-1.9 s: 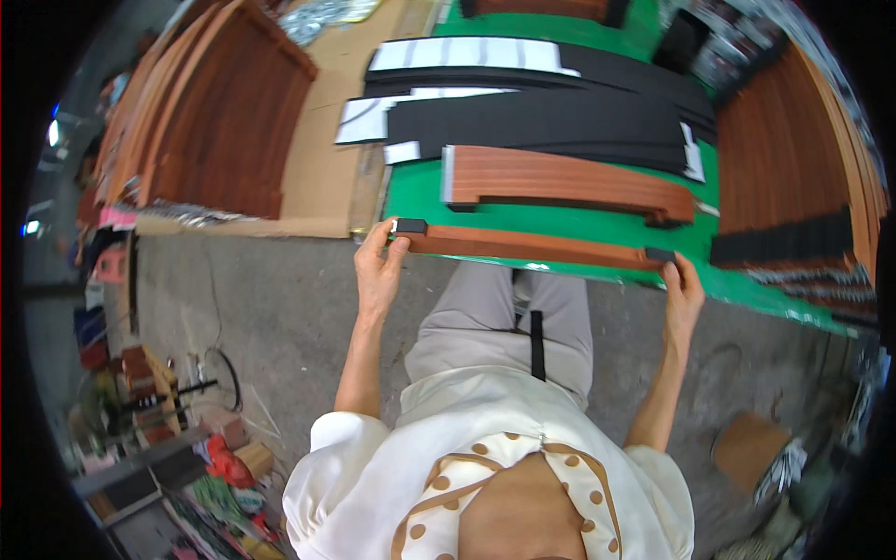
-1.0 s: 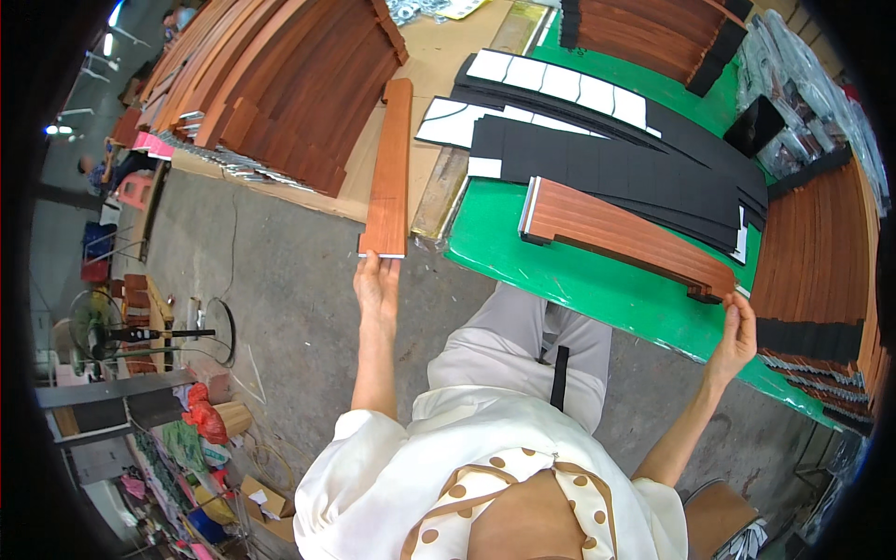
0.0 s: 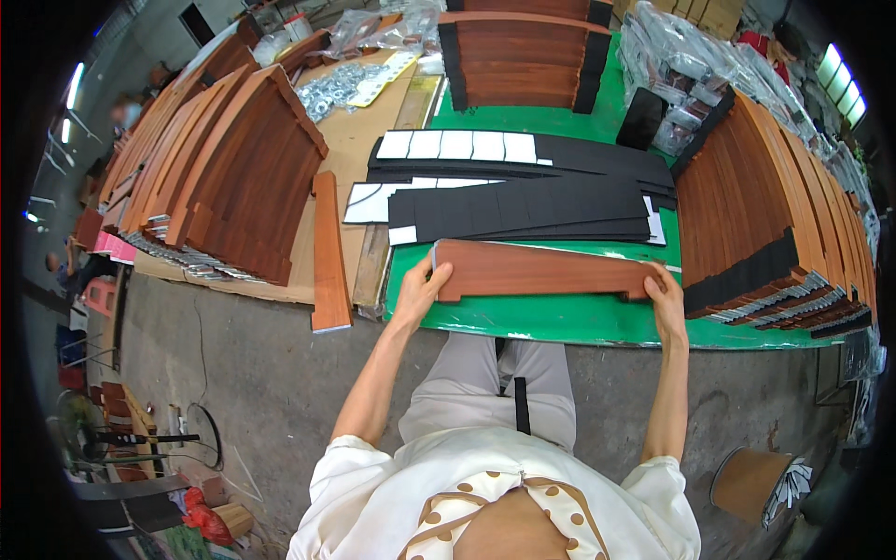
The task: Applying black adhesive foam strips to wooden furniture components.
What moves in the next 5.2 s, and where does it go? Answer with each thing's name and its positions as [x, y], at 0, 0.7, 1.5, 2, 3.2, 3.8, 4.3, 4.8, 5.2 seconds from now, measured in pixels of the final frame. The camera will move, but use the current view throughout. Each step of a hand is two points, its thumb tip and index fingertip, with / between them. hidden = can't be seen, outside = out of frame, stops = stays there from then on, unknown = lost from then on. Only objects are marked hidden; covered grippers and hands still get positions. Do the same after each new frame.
tapered wooden furniture piece: [328, 252] [328, 252] [328, 252] [328, 242] [556, 364] [339, 255] [332, 265] stops
bundle of wooden furniture pieces: [543, 272] [539, 286] [540, 289] [540, 292] [540, 292] [540, 292] [540, 292] [542, 297] [537, 299]
left hand: [451, 268]/[446, 254] [411, 278]/[436, 253] [415, 280]/[421, 255] [343, 274]/[318, 262] [450, 383]/[484, 351] [346, 311]/[327, 287] [440, 316]/[429, 252] [447, 317]/[437, 259] [433, 323]/[424, 265]
right hand: [645, 281]/[647, 265] [662, 287]/[649, 265] [667, 289]/[651, 276] [673, 297]/[663, 278] [614, 388]/[627, 336] [653, 301]/[658, 287] [633, 326]/[647, 277] [628, 335]/[647, 285] [632, 330]/[652, 284]

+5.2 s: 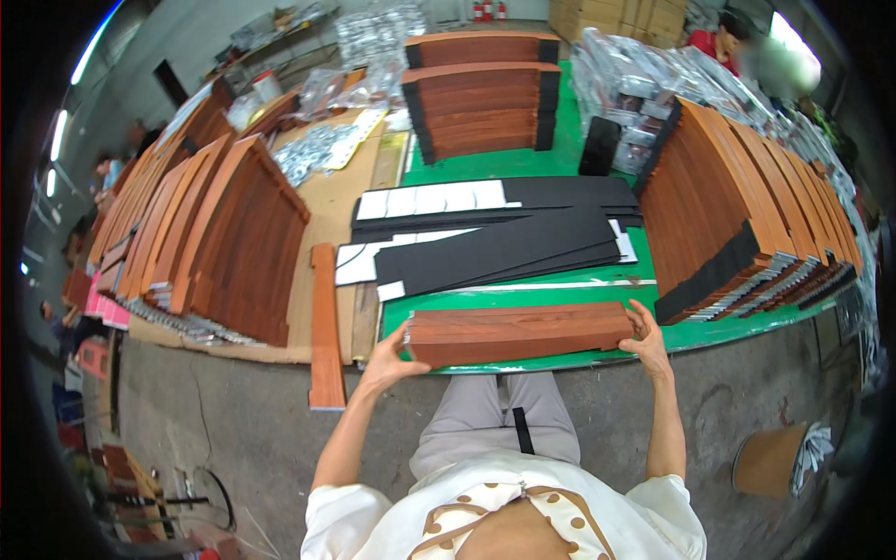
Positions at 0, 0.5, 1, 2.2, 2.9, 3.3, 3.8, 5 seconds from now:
tapered wooden furniture piece: [325, 326] [325, 326] [325, 326] [325, 326] [325, 326] [325, 315] [420, 325] [503, 333]
bundle of wooden furniture pieces: [521, 333] [482, 87] [473, 49] [474, 42] [461, 45] stops
left hand: [427, 369]/[412, 317] [365, 103]/[373, 119] [393, 52]/[392, 71] [388, 54]/[392, 74] [442, 249]/[444, 238] [344, 348]/[315, 331] [388, 374]/[382, 349] [321, 314]/[314, 297]
right hand: [615, 346]/[628, 300] [617, 101]/[605, 113] [577, 47]/[579, 62] [564, 59]/[570, 74] [558, 145]/[551, 140] [552, 316]/[543, 310] [508, 342]/[500, 316] [571, 328]/[565, 322]

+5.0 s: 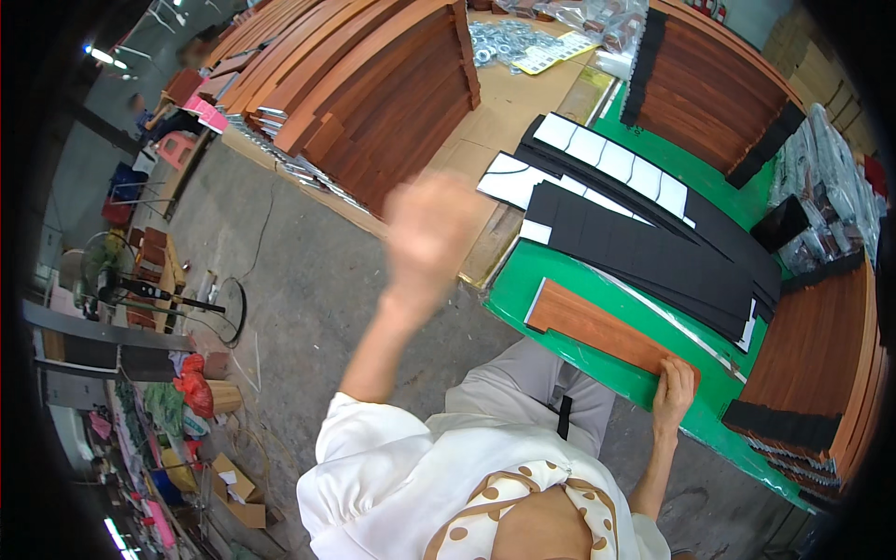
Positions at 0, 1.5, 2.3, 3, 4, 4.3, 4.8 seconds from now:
tapered wooden furniture piece: [609, 333] [583, 340] stops
tapered wooden furniture piece: hidden [678, 290] [633, 333] [674, 344] [674, 344] [674, 344] [636, 342]
small black foam pad: hidden hidden [546, 211] [548, 204] [592, 302] [636, 373] [715, 396]
left hand: [466, 227]/[471, 207] [580, 419]/[599, 404] [549, 310]/[554, 289] [533, 233]/[536, 223] [575, 305]/[579, 287] [611, 385]/[629, 358] [602, 331]/[620, 317]
right hand: [666, 372]/[666, 364] [659, 342]/[670, 312] [660, 352]/[665, 330] [557, 224]/[558, 217] [594, 323]/[602, 304] [622, 386]/[637, 370] [700, 405]/[712, 392]

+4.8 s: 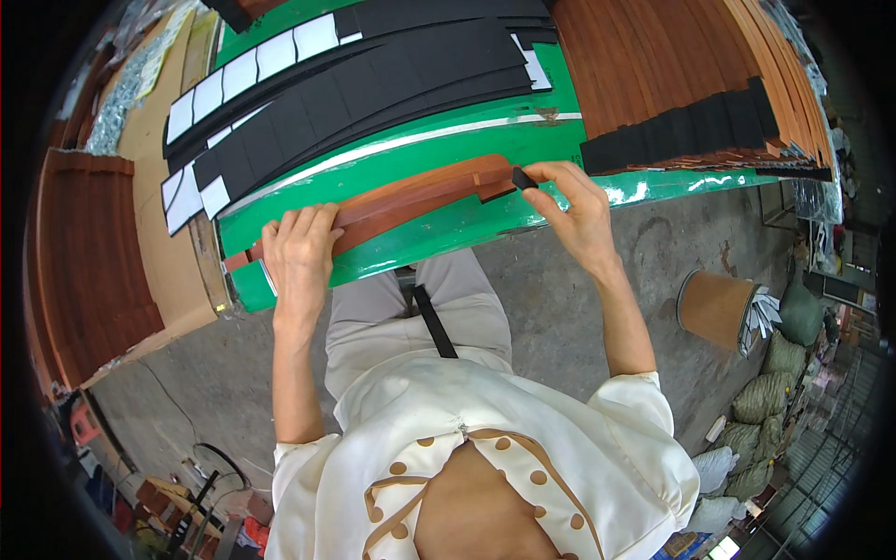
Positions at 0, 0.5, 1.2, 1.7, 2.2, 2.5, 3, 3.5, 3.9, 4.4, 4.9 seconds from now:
tapered wooden furniture piece: [371, 211] [350, 210] [353, 210] [353, 211] [362, 207] [362, 204] [361, 204] [356, 211] [339, 212] stops
small black foam pad: [522, 178] [490, 173] [485, 174] [486, 173] [496, 170] [498, 170] [498, 171] [494, 169] stops
left hand: [339, 232]/[335, 204] [471, 188]/[465, 168] [472, 186]/[468, 167] [474, 185]/[471, 166] [475, 183]/[472, 167] [475, 183]/[476, 166] [475, 183]/[478, 166] [480, 189]/[496, 168] [442, 195]/[450, 139] [330, 86]/[326, 60] [322, 72]/[319, 52]
right hand: [524, 195]/[525, 170] [509, 179]/[500, 161] [505, 178]/[496, 160] [502, 176]/[493, 161] [520, 173]/[515, 151] [514, 174]/[512, 157] [513, 174]/[512, 158] [512, 163]/[503, 157] [526, 124]/[518, 111] [366, 38]/[365, 36] [366, 10]/[364, 8]

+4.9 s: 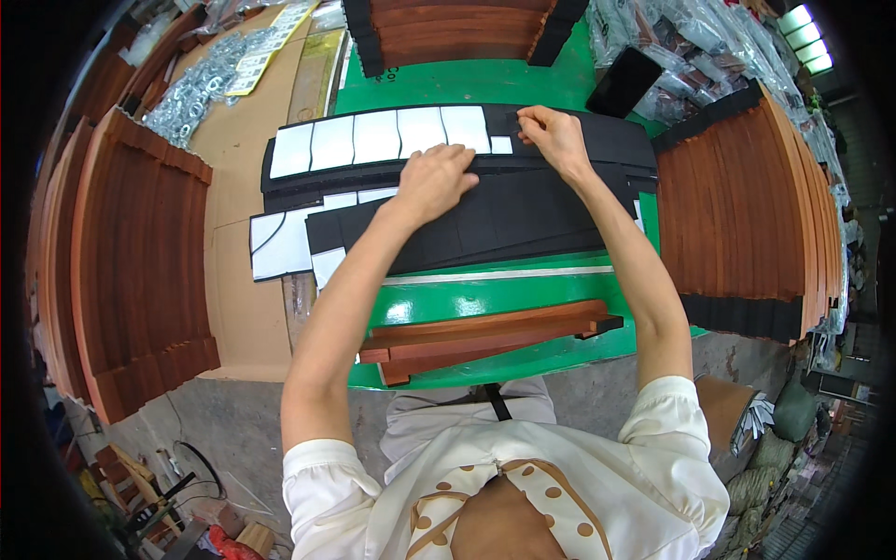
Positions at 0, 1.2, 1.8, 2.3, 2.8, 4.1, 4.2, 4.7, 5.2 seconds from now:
tapered wooden furniture piece: [487, 337] [472, 337] [503, 345] [498, 350] [503, 353] [481, 335] stops
small black foam pad: [515, 127] [418, 356] [403, 353] [403, 353] [402, 352] [398, 382] stops
left hand: [467, 172]/[466, 148] [394, 362]/[382, 342] [401, 365]/[390, 346] [402, 366]/[389, 347] [395, 361]/[382, 347] [345, 375]/[337, 354] [192, 378]/[165, 370] [101, 391]/[88, 387] [99, 389]/[83, 377]
right hand: [521, 123]/[516, 117] [426, 368]/[417, 352] [413, 365]/[401, 354] [414, 364]/[400, 352] [424, 365]/[412, 352] [616, 308]/[619, 292] [628, 302]/[632, 286] [603, 290]/[598, 278] [598, 301]/[594, 292]

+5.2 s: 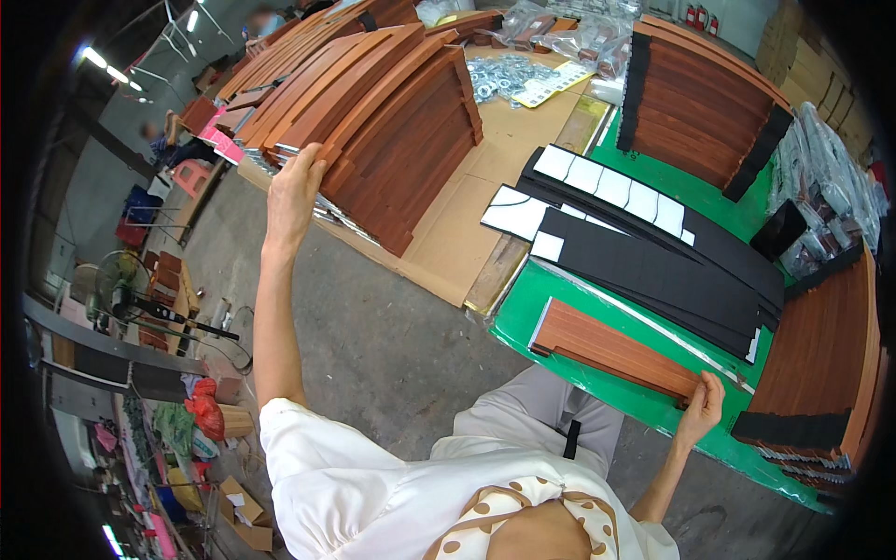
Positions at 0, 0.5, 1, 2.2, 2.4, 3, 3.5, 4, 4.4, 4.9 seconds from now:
tapered wooden furniture piece: [378, 84] [389, 97] [557, 202] [634, 351] [631, 351] [628, 352] [628, 352] [628, 352] [628, 352] [654, 361]
small black foam pad: hidden hidden hidden [559, 224] [559, 224] [552, 222] [565, 214] [583, 297] [684, 372] [733, 396]
left hand: [325, 165]/[318, 147] [350, 177]/[346, 153] [433, 243]/[443, 245] [557, 330]/[561, 309] [553, 315]/[558, 287] [553, 278]/[559, 256] [549, 268]/[554, 250] [565, 297]/[566, 282] [625, 363]/[648, 332] [649, 373]/[667, 350]
right hand: [702, 387]/[703, 377] [696, 390]/[696, 381] [634, 340]/[640, 317] [661, 375]/[667, 357] [670, 367]/[677, 345] [563, 245]/[564, 238] [579, 228]/[581, 230] [593, 319]/[598, 302] [673, 385]/[680, 366] [722, 404]/[731, 390]

